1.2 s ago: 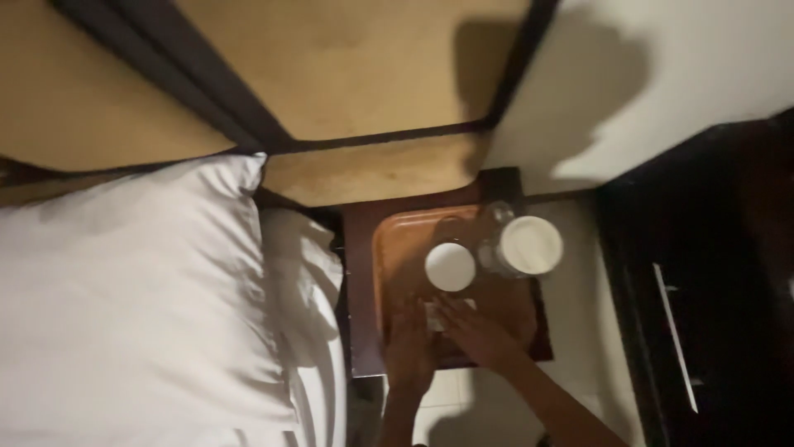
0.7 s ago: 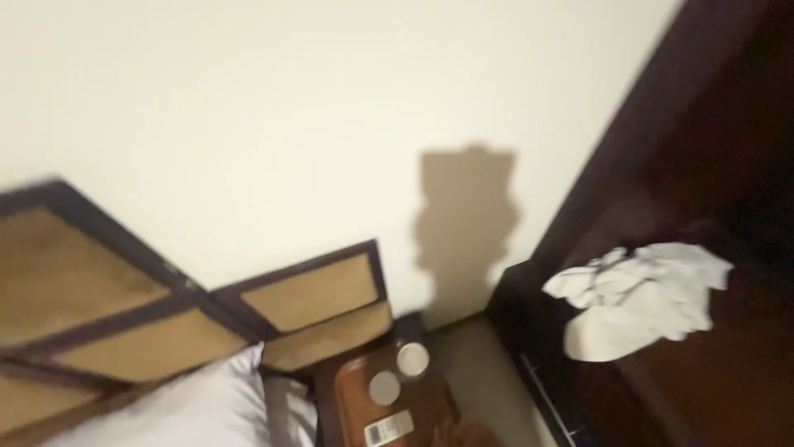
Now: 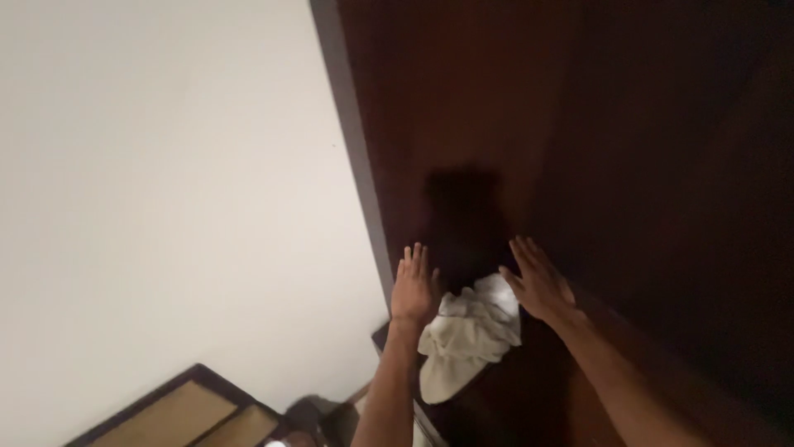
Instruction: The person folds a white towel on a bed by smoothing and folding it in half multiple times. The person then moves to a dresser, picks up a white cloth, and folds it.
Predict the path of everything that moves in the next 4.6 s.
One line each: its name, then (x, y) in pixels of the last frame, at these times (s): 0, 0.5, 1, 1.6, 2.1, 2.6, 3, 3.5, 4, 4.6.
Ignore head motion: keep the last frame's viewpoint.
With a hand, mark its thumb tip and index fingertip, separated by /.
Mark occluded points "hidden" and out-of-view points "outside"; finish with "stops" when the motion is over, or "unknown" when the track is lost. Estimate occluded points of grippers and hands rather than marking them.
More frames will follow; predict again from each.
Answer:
crumpled white cloth: (469, 333) (469, 333) (484, 288) (476, 317) (465, 321) (448, 339) (429, 424) outside outside outside
left hand: (436, 272)/(423, 247) (470, 286)/(458, 265) (478, 314)/(467, 297) (470, 314)/(466, 297) (454, 322)/(455, 301) (432, 310)/(424, 287) (384, 370)/(369, 344) outside outside outside
right hand: (501, 268)/(513, 239) (514, 268)/(523, 243) (491, 288)/(503, 265) (487, 315)/(490, 296) (475, 319)/(475, 293) (451, 304)/(451, 273) (409, 359)/(401, 323) outside outside outside

